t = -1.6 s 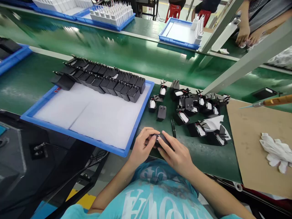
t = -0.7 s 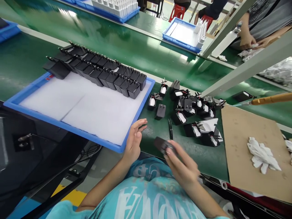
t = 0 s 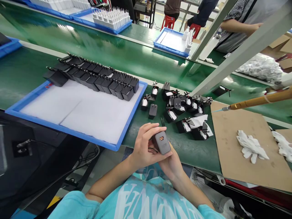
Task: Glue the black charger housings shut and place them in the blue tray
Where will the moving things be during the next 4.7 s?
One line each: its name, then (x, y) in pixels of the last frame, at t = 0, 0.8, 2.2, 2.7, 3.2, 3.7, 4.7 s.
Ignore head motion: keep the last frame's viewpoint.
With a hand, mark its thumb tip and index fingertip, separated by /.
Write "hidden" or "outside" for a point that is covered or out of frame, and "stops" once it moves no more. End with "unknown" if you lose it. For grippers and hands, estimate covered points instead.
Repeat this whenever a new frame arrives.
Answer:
black charger housing: (162, 142) (151, 135) hidden hidden hidden hidden hidden
black charger housing: (221, 91) (221, 91) (221, 91) (221, 91) (218, 60) (169, 135) (161, 134)
gold glue dispenser: (260, 101) (260, 101) (260, 101) (260, 101) (279, 86) (285, 115) (283, 143)
left hand: (172, 153)/(162, 130) (154, 142)/(148, 119) (134, 104)/(136, 92) (180, 81)/(183, 72) (183, 74)/(184, 70) (154, 134)/(160, 121) (153, 138)/(162, 129)
right hand: (165, 139)/(156, 137) (157, 144)/(154, 135) unknown

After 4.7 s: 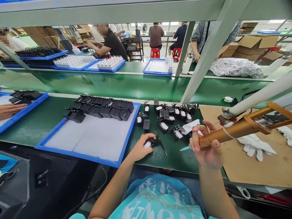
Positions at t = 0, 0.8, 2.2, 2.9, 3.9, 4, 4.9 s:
black charger housing: (150, 144) (150, 151) (156, 151) (161, 150) (154, 142) stops
gold glue dispenser: (233, 131) (223, 124) (220, 123) (215, 122) (223, 122) (226, 122) (230, 124)
left hand: (150, 150)/(155, 140) (149, 158)/(158, 141) (159, 154)/(157, 147) (166, 152)/(163, 145) (157, 144)/(157, 136) (158, 143)/(159, 138) (153, 144)/(157, 138)
right hand: (214, 139)/(205, 122) (205, 135)/(193, 120) (204, 136)/(190, 126) (202, 136)/(186, 123) (220, 135)/(202, 119) (220, 134)/(203, 120) (224, 136)/(206, 126)

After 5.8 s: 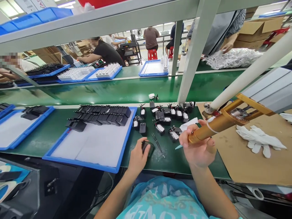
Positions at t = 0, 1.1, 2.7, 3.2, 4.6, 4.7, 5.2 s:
black charger housing: (148, 148) (83, 119) hidden hidden (85, 128) stops
gold glue dispenser: (221, 123) (225, 130) (223, 79) (223, 79) (223, 79) (223, 79) (238, 84)
white charger circuit module: (153, 97) (153, 97) hidden outside hidden hidden hidden
left hand: (148, 145)/(147, 140) (87, 118)/(83, 113) unknown
right hand: (213, 137)/(200, 122) (226, 136)/(216, 121) (228, 129)/(234, 111) (274, 143)/(260, 126) (246, 103)/(259, 87) (236, 103)/(244, 86) (219, 98)/(227, 87)

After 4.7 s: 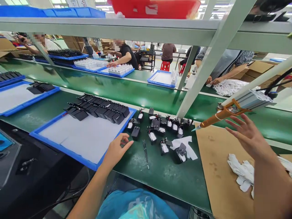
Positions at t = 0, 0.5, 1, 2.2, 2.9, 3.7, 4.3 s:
gold glue dispenser: (224, 114) (236, 115) (247, 135) (204, 150) (182, 141) (180, 141) (180, 140)
black charger housing: (141, 116) (140, 116) (132, 117) (132, 159) (133, 163) (131, 160) (130, 160)
left hand: (131, 141)/(129, 140) (141, 119)/(138, 108) (135, 122)/(133, 105) (133, 164)/(134, 154) (135, 174)/(137, 154) (133, 164)/(135, 153) (132, 165)/(134, 153)
right hand: (232, 133)/(242, 118) (216, 123)/(226, 115) (219, 136)/(221, 131) (179, 152)/(182, 143) (157, 147)/(163, 133) (160, 147)/(161, 134) (160, 148)/(162, 134)

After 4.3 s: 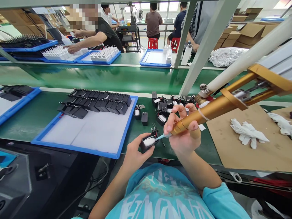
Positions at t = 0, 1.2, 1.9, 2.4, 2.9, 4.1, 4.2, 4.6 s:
gold glue dispenser: (212, 109) (213, 106) (222, 106) (224, 107) (223, 108) (221, 107) (220, 110) (211, 115)
black charger housing: (148, 142) (144, 138) (147, 132) (150, 134) (152, 136) (146, 137) (149, 140) (112, 127)
left hand: (151, 146)/(150, 136) (147, 141)/(146, 132) (147, 133)/(150, 130) (150, 136)/(151, 129) (151, 139)/(152, 131) (142, 129)/(152, 130) (141, 131)/(145, 128) (117, 128)/(110, 121)
right hand: (193, 121)/(188, 108) (212, 121)/(193, 106) (219, 118)/(200, 110) (221, 119)/(201, 113) (222, 120)/(201, 113) (219, 120)/(202, 110) stops

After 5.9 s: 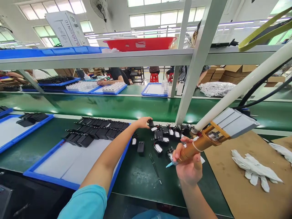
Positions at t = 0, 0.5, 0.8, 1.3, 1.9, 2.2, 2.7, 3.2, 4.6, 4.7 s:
gold glue dispenser: (203, 142) (202, 143) (202, 143) (203, 144) (201, 145) (200, 145) (201, 144) (197, 144) (189, 146) (188, 145)
black charger housing: (151, 123) (149, 123) (147, 122) (145, 138) (142, 171) (141, 170) (140, 174) (142, 171) (151, 173) (151, 174)
left hand: (147, 127)/(152, 120) (150, 127)/(152, 119) (149, 125)/(150, 120) (133, 186)/(148, 169) (142, 170)/(146, 163) (144, 169)/(146, 162) (143, 175)/(143, 164) (144, 179)/(142, 163) (155, 175)/(153, 163) (156, 175)/(155, 164)
right hand: (197, 154)/(188, 142) (194, 153)/(188, 143) (194, 153)/(189, 143) (193, 156)/(188, 144) (193, 154)/(188, 142) (193, 153)/(189, 143) (193, 153)/(189, 142) (187, 154)/(182, 141) (179, 158)/(171, 141) (178, 159)/(169, 141)

